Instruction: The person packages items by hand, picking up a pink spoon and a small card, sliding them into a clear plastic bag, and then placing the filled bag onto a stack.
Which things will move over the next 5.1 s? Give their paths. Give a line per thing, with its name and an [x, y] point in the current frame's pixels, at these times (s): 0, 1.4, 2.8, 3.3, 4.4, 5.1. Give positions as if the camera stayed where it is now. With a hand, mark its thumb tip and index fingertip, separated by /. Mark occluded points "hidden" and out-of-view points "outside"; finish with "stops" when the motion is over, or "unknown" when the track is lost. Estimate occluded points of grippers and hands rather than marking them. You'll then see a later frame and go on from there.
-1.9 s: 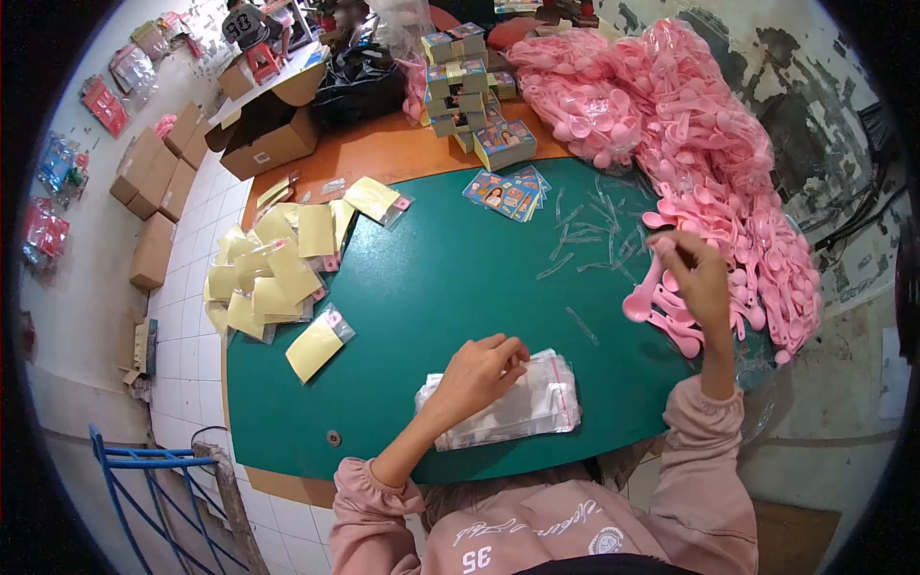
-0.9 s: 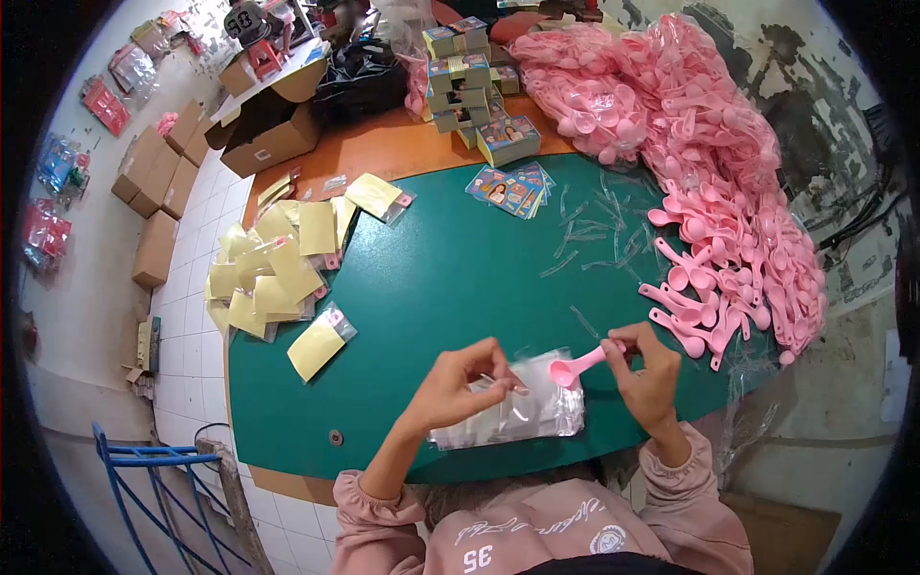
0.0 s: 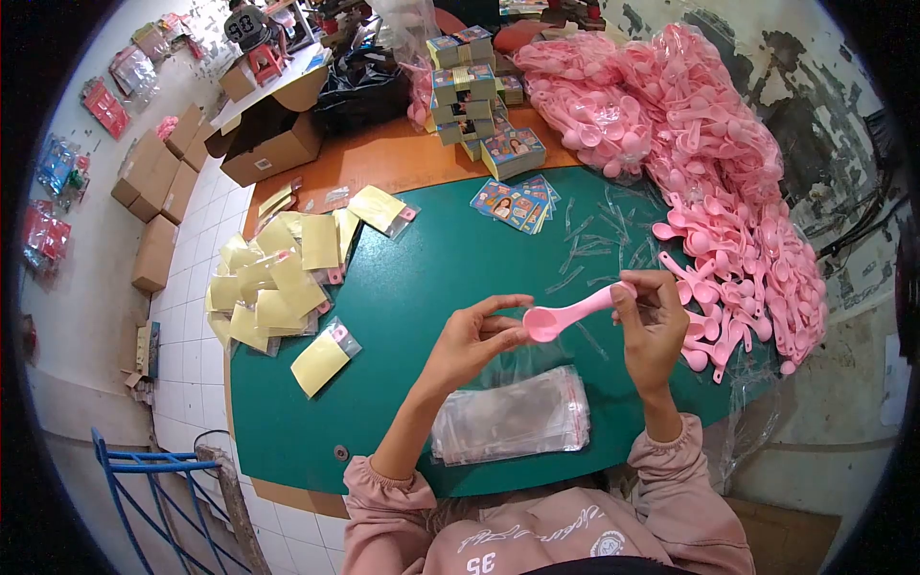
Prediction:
pink plastic spoon: [572, 312] [479, 311] [507, 345] [531, 335] [518, 307] [529, 314]
clear plastic bag: [520, 349] [483, 290] [526, 330] [533, 320] [498, 283] [506, 291]
picture card with yellow back: hidden hidden [546, 312] [529, 314] [496, 276] [502, 279]
left hand: [526, 333]/[529, 303] [475, 254]/[501, 254] [534, 306]/[540, 281] [497, 335]/[495, 295] [492, 342]/[488, 306] [498, 334]/[515, 335]
right hand: [613, 291]/[622, 278] [716, 185]/[720, 166] [564, 306]/[551, 286] [564, 320]/[566, 312] [507, 366]/[507, 353] [573, 327]/[572, 299]

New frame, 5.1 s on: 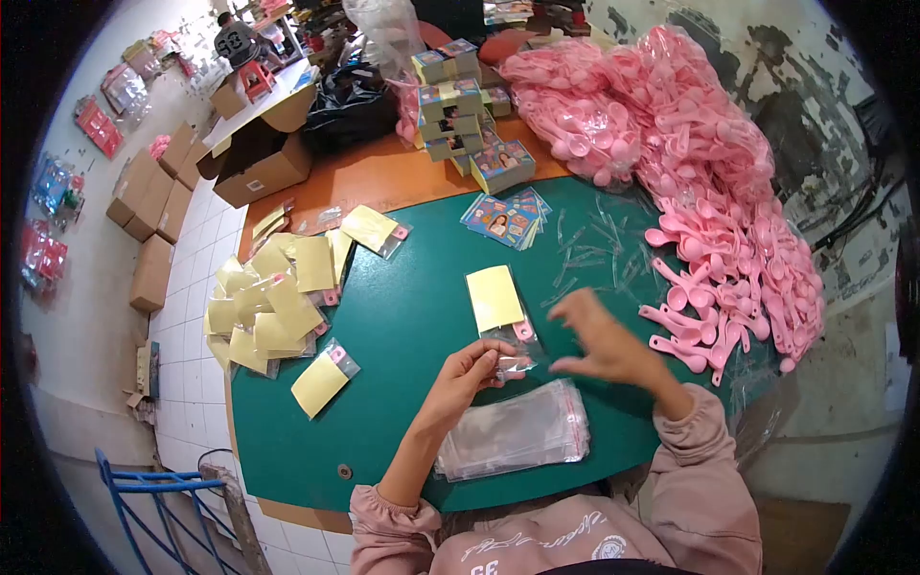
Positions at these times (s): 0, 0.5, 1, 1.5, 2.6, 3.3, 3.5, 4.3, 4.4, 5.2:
pink plastic spoon: [523, 329] [527, 333] [524, 336] [433, 331] [334, 357] stops
clear plastic bag: [499, 309] [501, 309] [498, 310] [409, 302] [315, 331] stops
picture card with yellow back: [494, 298] [500, 302] [494, 303] [406, 295] [312, 321] stops
pink plastic spoon: hidden hidden hidden hidden [590, 321] [560, 333] [547, 345] [488, 370] [489, 372] [479, 373]
clear plastic bag: hidden hidden hidden [507, 425] [520, 385] [517, 364] [521, 369] [496, 335] [498, 336] [500, 347]
picture card with yellow back: hidden hidden hidden hidden hidden hidden hidden [514, 215] [513, 216] [523, 303]
left hand: [493, 351]/[510, 351] [496, 358]/[492, 351] [487, 352]/[482, 346] [396, 346]/[383, 312] [521, 375]/[516, 362] [510, 363]/[506, 349] [512, 362]/[511, 345] [485, 314]/[507, 314] [485, 314]/[506, 314] [479, 318]/[499, 323]
right hand: [568, 340]/[566, 313] [531, 342]/[532, 335] [527, 333]/[536, 326] [638, 311]/[615, 283] [618, 295]/[620, 277] [592, 318]/[598, 306] [572, 328]/[580, 308] [509, 235]/[513, 224] [510, 222]/[518, 202] [557, 276]/[529, 262]

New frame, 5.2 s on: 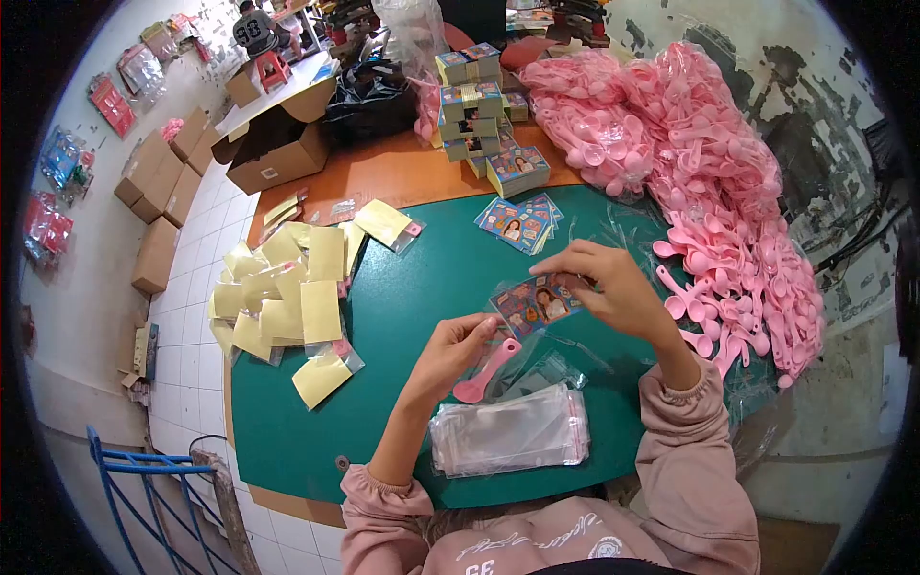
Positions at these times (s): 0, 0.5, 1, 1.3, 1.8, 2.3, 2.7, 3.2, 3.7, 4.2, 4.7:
pink plastic spoon: [487, 371] [503, 380] [511, 389] [526, 350] [529, 322] [530, 319] [520, 328] [523, 334] [526, 341] stops
clear plastic bag: [510, 345] [524, 358] [528, 372] [531, 342] [518, 298] [515, 298] [509, 309] [514, 314] [511, 314] [509, 315] [502, 315]
picture card with yellow back: [536, 303] [543, 342] [540, 363] [526, 333] [518, 283] [514, 285] [508, 295] [514, 299] [510, 307] [507, 308] [500, 308]
left hand: [491, 316]/[509, 323] [517, 346]/[526, 339] [521, 355]/[510, 307] [493, 359]/[500, 313] [491, 335]/[480, 309] [494, 351]/[488, 319] [489, 345]/[492, 322] [487, 338]/[506, 332] [505, 352]/[497, 344] [499, 345]/[495, 349] [492, 346]/[484, 343]
right hand: [570, 279]/[544, 263] [555, 324]/[540, 308] [531, 359]/[528, 336] [558, 331]/[555, 319] [537, 340]/[528, 310] [507, 369]/[510, 354] [580, 350]/[580, 339] [529, 353]/[530, 326] [530, 342]/[537, 334] [529, 337]/[532, 334] [528, 332]/[538, 332]

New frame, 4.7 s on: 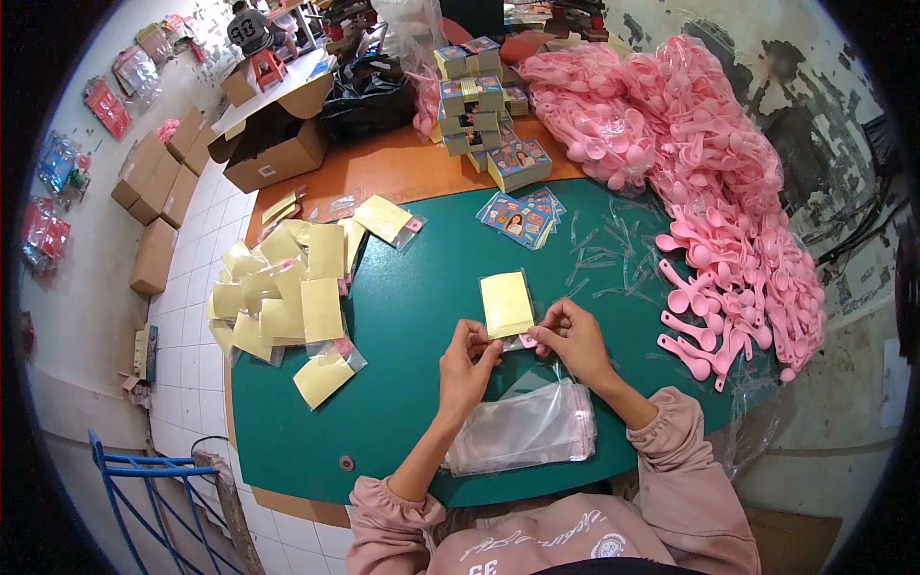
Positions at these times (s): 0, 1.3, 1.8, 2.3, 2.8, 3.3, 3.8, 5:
pink plastic spoon: [528, 339] [371, 327] stops
clear plastic bag: [507, 310] [360, 299] stops
picture card with yellow back: [506, 303] [358, 293] stops
pink plastic spoon: hidden [669, 237] [596, 308] [568, 358] [530, 366] [497, 378] [488, 332] [503, 353]
clear plastic bag: [529, 395] [543, 381] [527, 360] [527, 364] [527, 367] [504, 365] [478, 314] [522, 334]
picture card with yellow back: hidden hidden hidden hidden hidden hidden [530, 214] [542, 316]
left hand: [496, 342]/[488, 340] [537, 382]/[523, 363] [527, 355]/[525, 349] [532, 367]/[533, 352] [529, 347]/[537, 341] [503, 323]/[525, 334] [451, 298]/[487, 303] [515, 299]/[525, 300]
right hand: [533, 328]/[543, 328] [669, 239]/[669, 238] [610, 313]/[598, 288] [579, 365]/[564, 345] [563, 333]/[558, 316] [531, 339]/[526, 334] [536, 222]/[542, 203] [549, 288]/[544, 278]

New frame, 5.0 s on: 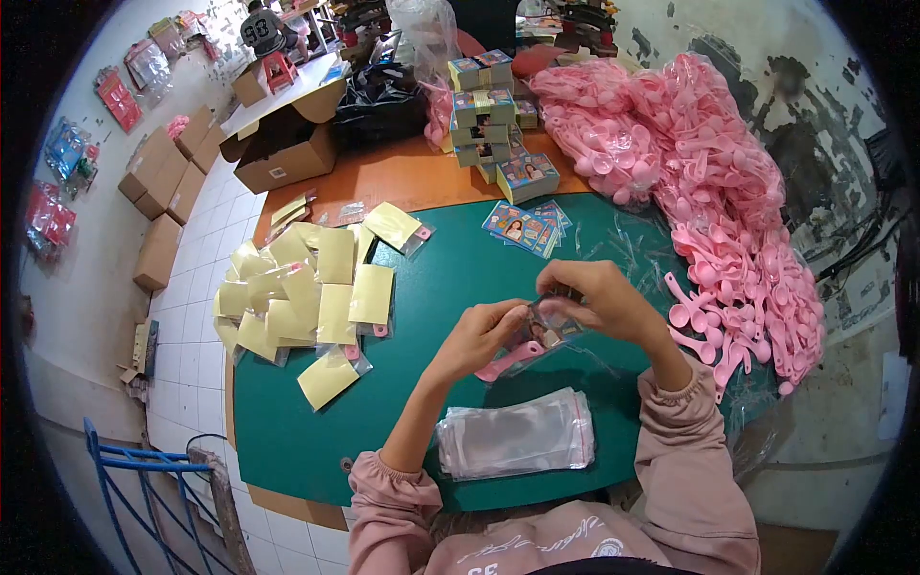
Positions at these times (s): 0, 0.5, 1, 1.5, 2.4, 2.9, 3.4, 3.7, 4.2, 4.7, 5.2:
pink plastic spoon: [509, 361] [532, 366] [513, 372] [507, 369] [532, 363] [537, 353] [534, 349] [532, 347] [530, 344] [542, 338] [542, 351]
clear plastic bag: [528, 342] [540, 348] [530, 354] [524, 346] [537, 347] [540, 341] [518, 319] [518, 317] [514, 323] [523, 321] [525, 325]
picture card with yellow back: [548, 325] [548, 341] [527, 345] [521, 342] [534, 341] [531, 332] [516, 305] [517, 305] [513, 310] [519, 307] [522, 318]
left hand: [521, 308]/[531, 310] [526, 348]/[529, 315] [511, 344]/[509, 338] [504, 339]/[503, 335] [503, 352]/[506, 318] [506, 353]/[503, 308] [505, 368]/[489, 333] [502, 374]/[490, 333] [504, 359]/[518, 342] [494, 354]/[515, 352] [519, 376]/[517, 359]
right hand: [556, 299]/[551, 289] [568, 326]/[563, 323] [583, 324]/[572, 323] [592, 303]/[583, 297] [560, 338]/[561, 336] [563, 333]/[565, 332] [532, 386]/[523, 352] [519, 389]/[520, 373] [598, 340]/[598, 331] [550, 355]/[553, 342] [551, 359]/[552, 355]

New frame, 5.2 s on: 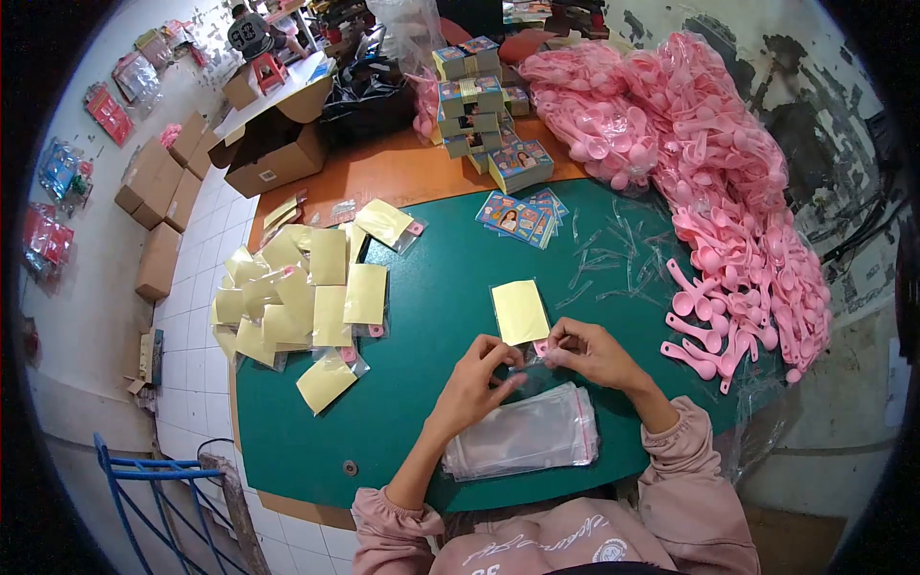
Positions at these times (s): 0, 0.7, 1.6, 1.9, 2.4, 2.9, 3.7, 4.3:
pink plastic spoon: [540, 346] [540, 348] [347, 317] stops
clear plastic bag: [522, 319] [521, 319] [320, 305] stops
picture card with yellow back: [519, 312] [520, 312] [314, 301] stops
pink plastic spoon: hidden hidden [672, 270] [677, 256] [593, 331] [563, 335] [530, 351] [472, 361]
clear plastic bag: hidden [521, 430] [530, 425] [532, 423] [534, 382] [521, 369] [527, 349] [478, 334]
left hand: [517, 372]/[515, 356] [505, 355]/[495, 350] [550, 405]/[544, 388] [545, 400]/[543, 384] [526, 374]/[517, 364] [513, 353]/[514, 336] [519, 346]/[533, 347] [467, 304]/[489, 308]
right hand: [550, 355]/[551, 350] [547, 339]/[556, 336] [682, 280]/[681, 266] [674, 259]/[675, 244] [610, 302]/[613, 289] [589, 311]/[595, 299] [562, 314]/[566, 303] [531, 211]/[534, 195]

